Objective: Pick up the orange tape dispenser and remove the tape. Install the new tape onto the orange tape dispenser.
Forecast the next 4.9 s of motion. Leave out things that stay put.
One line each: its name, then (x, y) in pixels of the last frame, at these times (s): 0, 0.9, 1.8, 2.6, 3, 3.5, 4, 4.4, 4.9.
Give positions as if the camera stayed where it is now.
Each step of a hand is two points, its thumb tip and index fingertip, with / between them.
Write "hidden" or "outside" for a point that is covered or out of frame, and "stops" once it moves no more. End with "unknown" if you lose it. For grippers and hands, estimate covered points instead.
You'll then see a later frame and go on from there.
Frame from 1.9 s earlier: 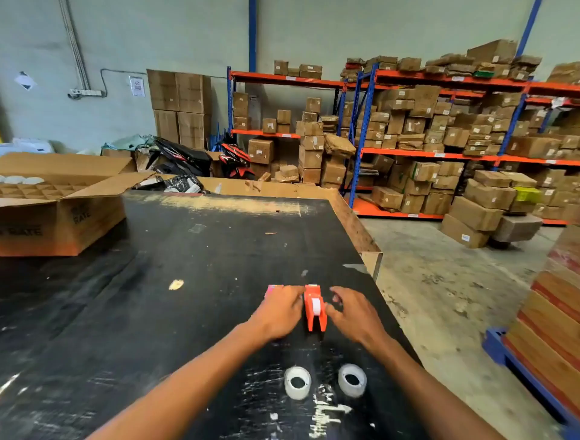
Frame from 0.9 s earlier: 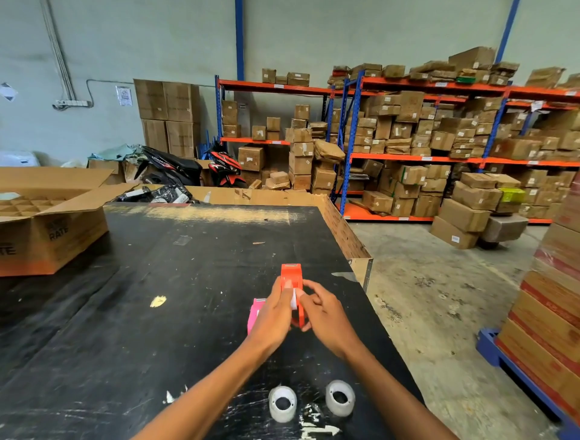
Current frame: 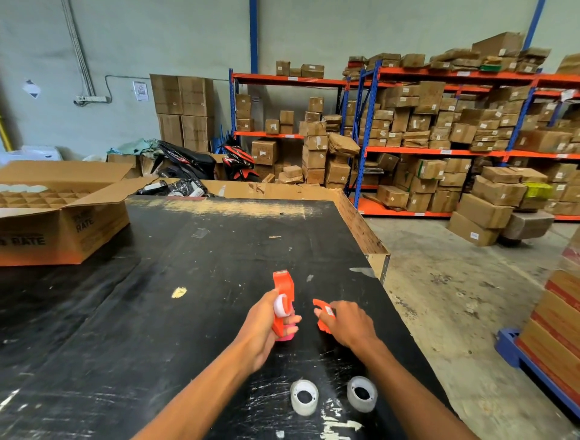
orange tape dispenser body: (283, 299) (318, 320) (299, 319) (279, 313) (270, 309) (275, 305) (274, 305) (272, 300) (272, 279)
orange dispenser side cover: (323, 315) (334, 329) (334, 329) (334, 329) (322, 314) (292, 299) (279, 306) (270, 307) (264, 287)
white used tape core: (282, 306) (389, 372) (394, 393) stops
clear tape roll: (362, 394) (362, 394) (331, 334) (287, 318) (278, 315) (282, 311) (280, 313) (274, 308) (275, 292)
left hand: (285, 292)/(293, 299) (317, 301)/(332, 315) (297, 309)/(309, 321) (282, 306)/(290, 316) (271, 302)/(280, 311) (274, 297)/(287, 306) (272, 300)/(279, 291) (266, 295)/(280, 288) (266, 278)/(273, 265)
right hand: (317, 307)/(331, 318) (384, 382)/(388, 364) (334, 343)/(331, 317) (316, 293)/(314, 299) (320, 314)/(333, 316) (300, 298)/(293, 291) (289, 305)/(284, 289) (283, 302)/(277, 288) (286, 269)/(280, 251)

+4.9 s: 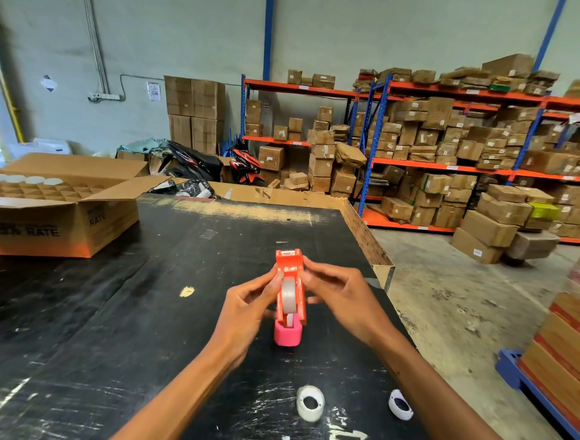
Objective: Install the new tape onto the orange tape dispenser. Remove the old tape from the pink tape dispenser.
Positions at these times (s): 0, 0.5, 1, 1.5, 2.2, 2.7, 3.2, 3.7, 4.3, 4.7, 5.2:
orange tape dispenser body: (288, 283) (286, 280) (277, 276) (280, 284) (283, 291) (313, 293) (356, 307) (352, 307) (324, 319) stops
orange dispenser side cover: (302, 289) (298, 287) (290, 285) (294, 292) (296, 297) (322, 297) (361, 313) (356, 316) (336, 324) stops
white used tape core: (288, 317) (288, 317) (288, 317) (288, 317) (288, 317) (288, 317) (288, 317) (288, 317) (288, 317) (286, 320) (292, 306)
clear tape roll: (289, 296) (287, 295) (283, 293) (289, 301) (291, 310) (307, 310) (337, 321) stops
left hand: (282, 281)/(287, 269) (279, 279)/(283, 264) (276, 275)/(278, 262) (285, 282)/(287, 265) (296, 309)/(290, 271) (310, 298)/(304, 282) (332, 305)/(339, 323) (334, 309)/(335, 331) (297, 336)/(288, 302) (299, 342)/(290, 322) (296, 346)/(285, 314)
right hand: (302, 274)/(296, 256) (282, 290)/(282, 273) (280, 288)/(279, 277) (294, 252)/(293, 253) (300, 264)/(298, 264) (331, 260)/(324, 270) (346, 310)/(336, 322) (341, 314)/(332, 326) (293, 298)/(304, 312) (280, 306)/(297, 303) (290, 303)/(307, 315)

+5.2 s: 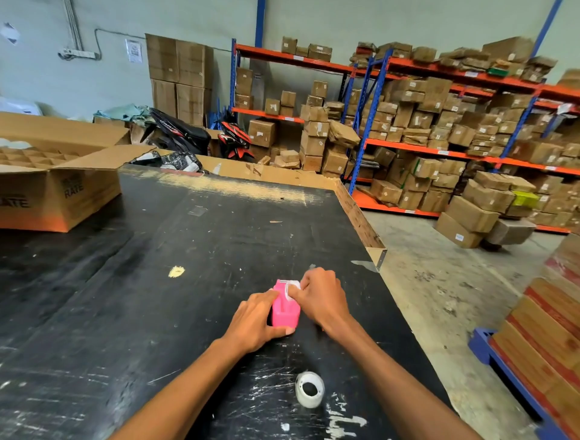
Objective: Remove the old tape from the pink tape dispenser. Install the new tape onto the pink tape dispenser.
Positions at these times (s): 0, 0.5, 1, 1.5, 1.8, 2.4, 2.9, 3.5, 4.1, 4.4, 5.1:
white used tape core: (293, 290) (308, 296) (322, 320) (333, 323) (342, 383) (343, 391) stops
clear tape roll: (310, 389) (310, 389) (310, 389) (310, 389) (310, 389) (304, 383) (276, 325) (280, 304) (291, 287) (292, 285) (286, 300)
small clear plastic spindle: (293, 290) (305, 297) (316, 322) (311, 333) (296, 338) (275, 341) (267, 327) (287, 307) (291, 287) (291, 286) hidden
left hand: (294, 330)/(282, 297) (299, 291)/(312, 305) (314, 316)/(327, 328) (304, 329)/(316, 328) (289, 335)/(300, 332) (271, 339)/(278, 332) (268, 325)/(272, 316) (288, 303)/(290, 310) (291, 280)/(296, 287) (276, 284)/(287, 284) (275, 296)/(283, 298)
right hand: (289, 287)/(307, 300) (307, 295)/(313, 303) (320, 325)/(328, 327) (329, 338)/(336, 331) (341, 400)/(343, 376) (296, 384)/(298, 342) (278, 336)/(280, 288) (280, 321)/(284, 280) (283, 293)/(290, 284) (290, 284)/(295, 268) (279, 302)/(288, 295)

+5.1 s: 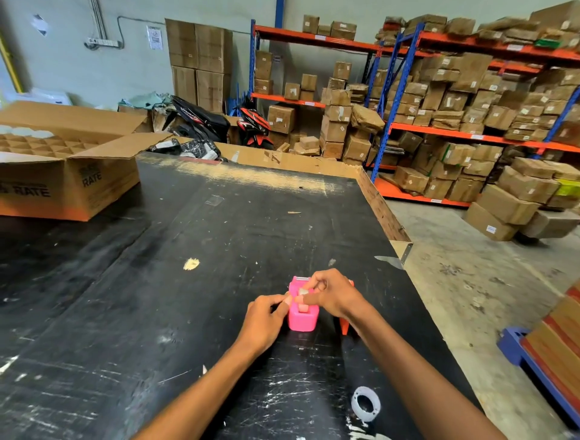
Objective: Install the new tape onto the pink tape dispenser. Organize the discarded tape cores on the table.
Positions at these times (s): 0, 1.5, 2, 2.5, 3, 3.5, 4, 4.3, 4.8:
white used tape core: (427, 405) (427, 405) (427, 405) (427, 405) (427, 405) (429, 407) (378, 375) (293, 329) (271, 312)
white used tape core: (365, 404) (365, 404) (365, 404) (365, 404) (365, 404) (365, 404) (323, 372) (251, 316) (243, 310)
left hand: (292, 296)/(300, 297) (306, 297)/(298, 301) (305, 296)/(297, 301) (306, 298)/(297, 301) (309, 291)/(280, 262) (390, 396)/(378, 357) (336, 386)/(331, 371) (260, 323)/(259, 303) (244, 313)/(245, 297)
right hand: (296, 301)/(305, 295) (304, 271)/(302, 272) (303, 276)/(302, 278) (307, 278)/(303, 282) (339, 262)/(336, 267) (416, 396)/(413, 370) (370, 387)/(368, 362) (289, 339)/(291, 321) (270, 318)/(269, 298)

